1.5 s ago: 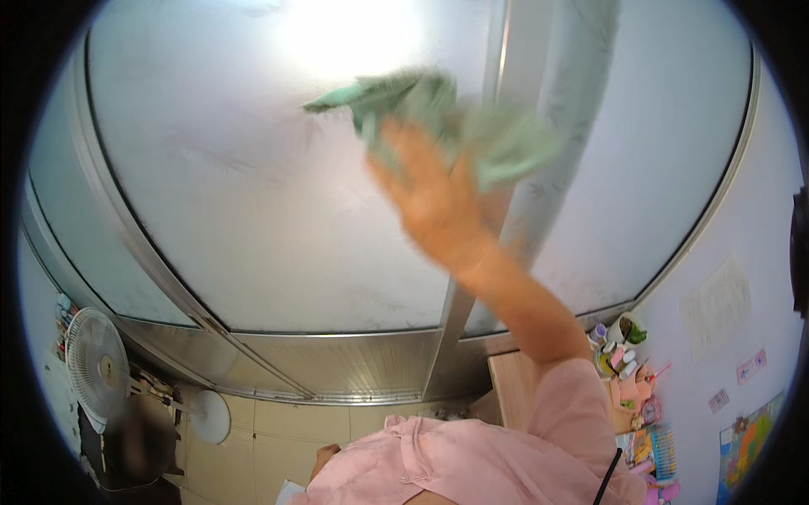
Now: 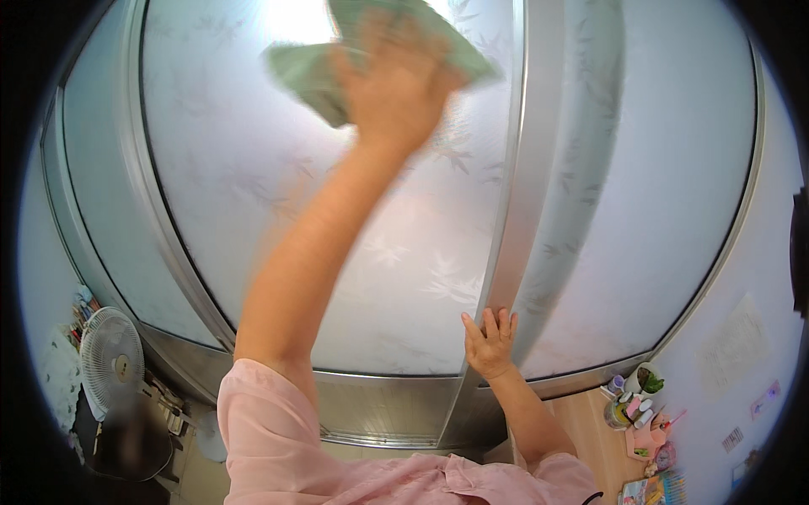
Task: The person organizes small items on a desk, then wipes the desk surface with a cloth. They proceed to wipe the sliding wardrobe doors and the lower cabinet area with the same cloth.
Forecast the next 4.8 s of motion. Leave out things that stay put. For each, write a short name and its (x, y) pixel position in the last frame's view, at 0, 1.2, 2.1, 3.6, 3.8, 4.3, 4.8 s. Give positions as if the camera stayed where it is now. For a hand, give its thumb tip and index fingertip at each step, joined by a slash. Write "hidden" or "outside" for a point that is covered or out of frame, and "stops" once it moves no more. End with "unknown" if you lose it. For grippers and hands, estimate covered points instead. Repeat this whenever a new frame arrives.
light green cloth: (379, 61) (206, 103) (178, 181) (298, 27) (430, 143) (314, 221) (191, 272)
left hand: (443, 85)/(435, 53) (233, 105)/(228, 85) (192, 176)/(172, 163) (334, 21)/outside (424, 163)/(445, 122) (353, 253)/(336, 224) (210, 268)/(187, 258)

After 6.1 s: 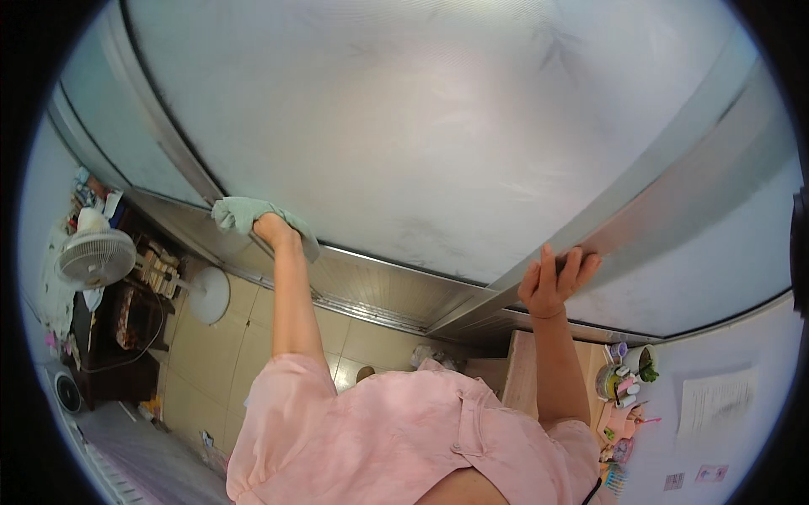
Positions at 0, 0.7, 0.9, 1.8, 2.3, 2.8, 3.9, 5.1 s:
light green cloth: (263, 220) (392, 261) (297, 241) (357, 266) (427, 289) (312, 259) outside hidden
left hand: (258, 196)/(261, 191) (404, 261)/(388, 245) (305, 230)/(288, 224) (338, 248)/(344, 237) (402, 276)/(415, 268) (283, 247)/(294, 241) (208, 1)/outside unknown
right hand: (536, 265)/(540, 245) (532, 286)/(547, 252) (535, 285)/(549, 252) (533, 272)/(543, 244) (543, 268)/(555, 239) (547, 264)/(555, 240) (553, 268)/(561, 247) (538, 270)/(539, 253)

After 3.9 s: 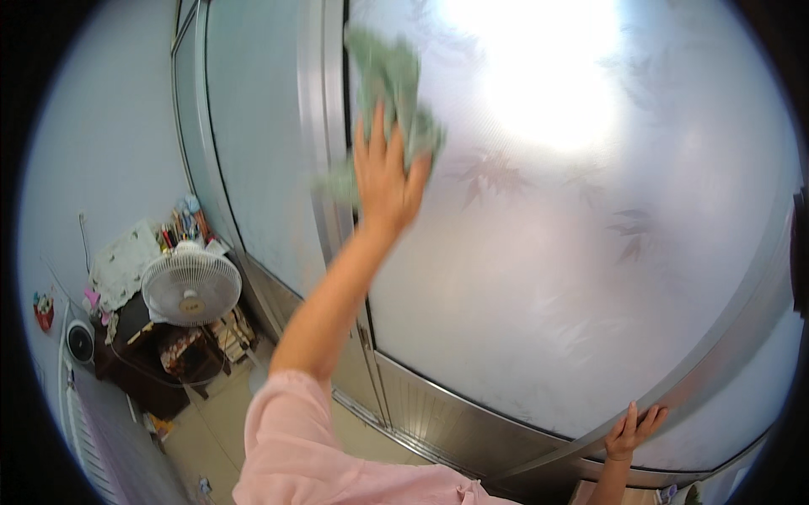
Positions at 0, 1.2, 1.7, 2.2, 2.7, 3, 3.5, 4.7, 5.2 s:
light green cloth: (386, 114) (649, 114) (445, 89) (293, 104) outside (308, 116) (295, 182) (273, 69) (274, 77)
left hand: (428, 159)/(411, 122) (654, 171)/(676, 127) (461, 133)/(456, 97) (315, 127)/(301, 103) outside (330, 161)/(317, 125) (310, 197)/(300, 171) (294, 83)/(282, 59) (294, 88)/(288, 66)
right hand: (627, 420)/(636, 403) (614, 423)/(618, 410) (594, 416)/(606, 405) (559, 390)/(572, 376) (568, 397)/(584, 382) (572, 398)/(588, 382) (551, 395)/(568, 379) (503, 376)/(533, 366) (498, 368)/(526, 360)

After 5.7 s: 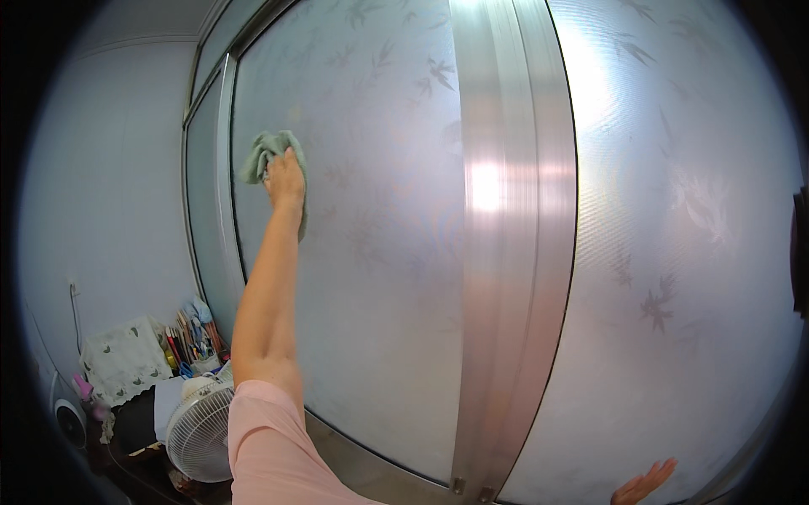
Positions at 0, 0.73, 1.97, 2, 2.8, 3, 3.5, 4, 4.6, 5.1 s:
light green cloth: (278, 167) (299, 107) (330, 371) (327, 366) (287, 177) (376, 138) (246, 209) (273, 181) (253, 241) (322, 409)
left hand: (291, 146)/(284, 148) (323, 81)/(313, 80) (354, 374)/(341, 368) (347, 365)/(336, 360) (315, 170)/(304, 159) (398, 152)/(393, 129) (250, 201)/(248, 202) (289, 176)/(283, 170) (259, 243)/(256, 244) (314, 397)/(317, 399)
right hand: (637, 477)/(662, 461) (640, 472)/(663, 458) (636, 454)/(656, 436) (632, 452)/(653, 434) (524, 429)/(538, 412) (526, 428)/(543, 410) (524, 424)/(539, 407) (526, 422)/(542, 404) (522, 421)/(538, 407) (521, 419)/(531, 401)

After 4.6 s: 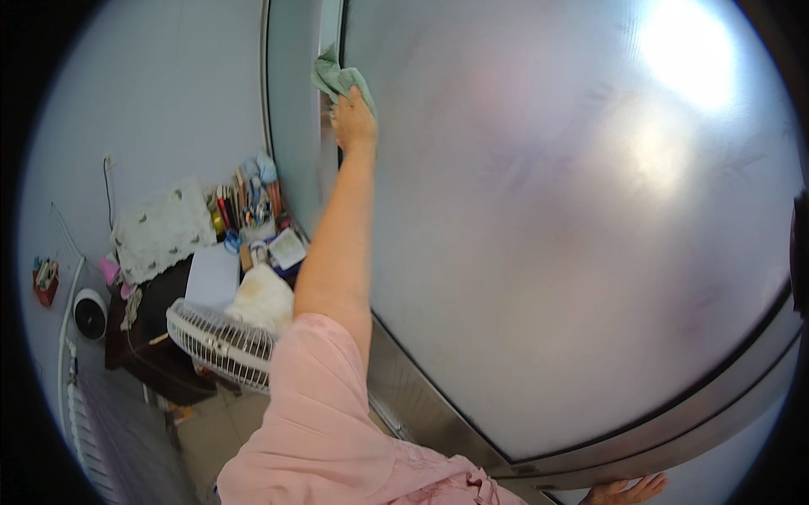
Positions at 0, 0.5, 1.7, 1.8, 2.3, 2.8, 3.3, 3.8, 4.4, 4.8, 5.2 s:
light green cloth: (343, 86) (386, 331) (412, 377) (441, 417) (409, 383) (448, 428) (364, 333) (415, 389) (469, 437) (453, 431) (494, 470)
left hand: (353, 89)/(347, 91) (382, 316)/(383, 314) (424, 375)/(415, 372) (452, 415)/(442, 413) (407, 368)/(419, 362) (434, 412)/(447, 411) (370, 330)/(369, 327) (413, 374)/(421, 370) (477, 432)/(460, 427) (463, 427)/(457, 419) (489, 445)/(504, 442)
right hand: (623, 476)/(650, 475) (629, 484)/(654, 474) (627, 484)/(654, 475) (625, 483)/(652, 473) (624, 484)/(653, 476) (628, 485)/(658, 477) (629, 491)/(663, 483) (626, 491)/(657, 484) (619, 500)/(647, 492) outside outside

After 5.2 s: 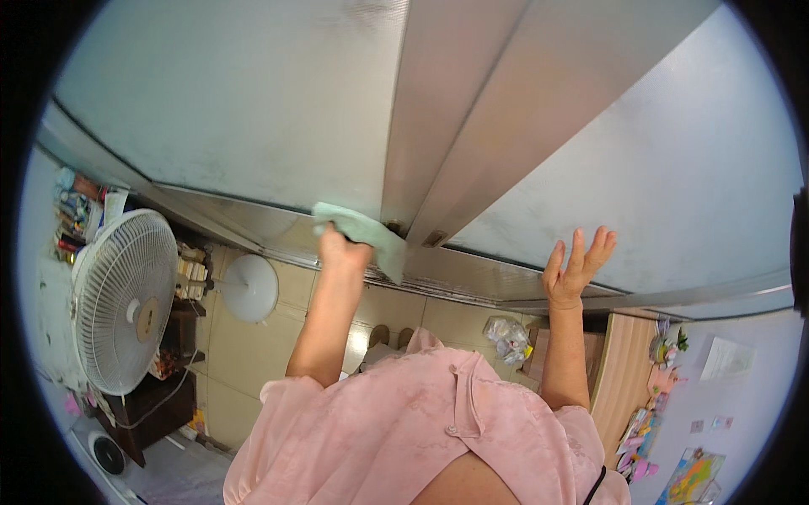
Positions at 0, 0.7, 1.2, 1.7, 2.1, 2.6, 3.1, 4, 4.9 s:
light green cloth: (360, 234) (449, 259) (588, 284) (624, 305) (636, 319) (625, 313) (613, 313) (589, 317) (590, 317)
left hand: (332, 210)/(349, 199) (476, 262)/(476, 243) (592, 290)/(603, 282) (626, 307)/(626, 300) (643, 306)/(635, 296) (480, 340)/(469, 336) (400, 352)/(387, 348) (432, 346)/(421, 344) (442, 354)/(436, 354)
right hand: (563, 244)/(578, 228) (556, 303)/(567, 286) (590, 347)/(603, 332) (611, 317)/(614, 308) (635, 331)/(636, 327) (625, 312)/(627, 313) (610, 310)/(613, 315) (582, 314)/(588, 318) (575, 313)/(584, 316)

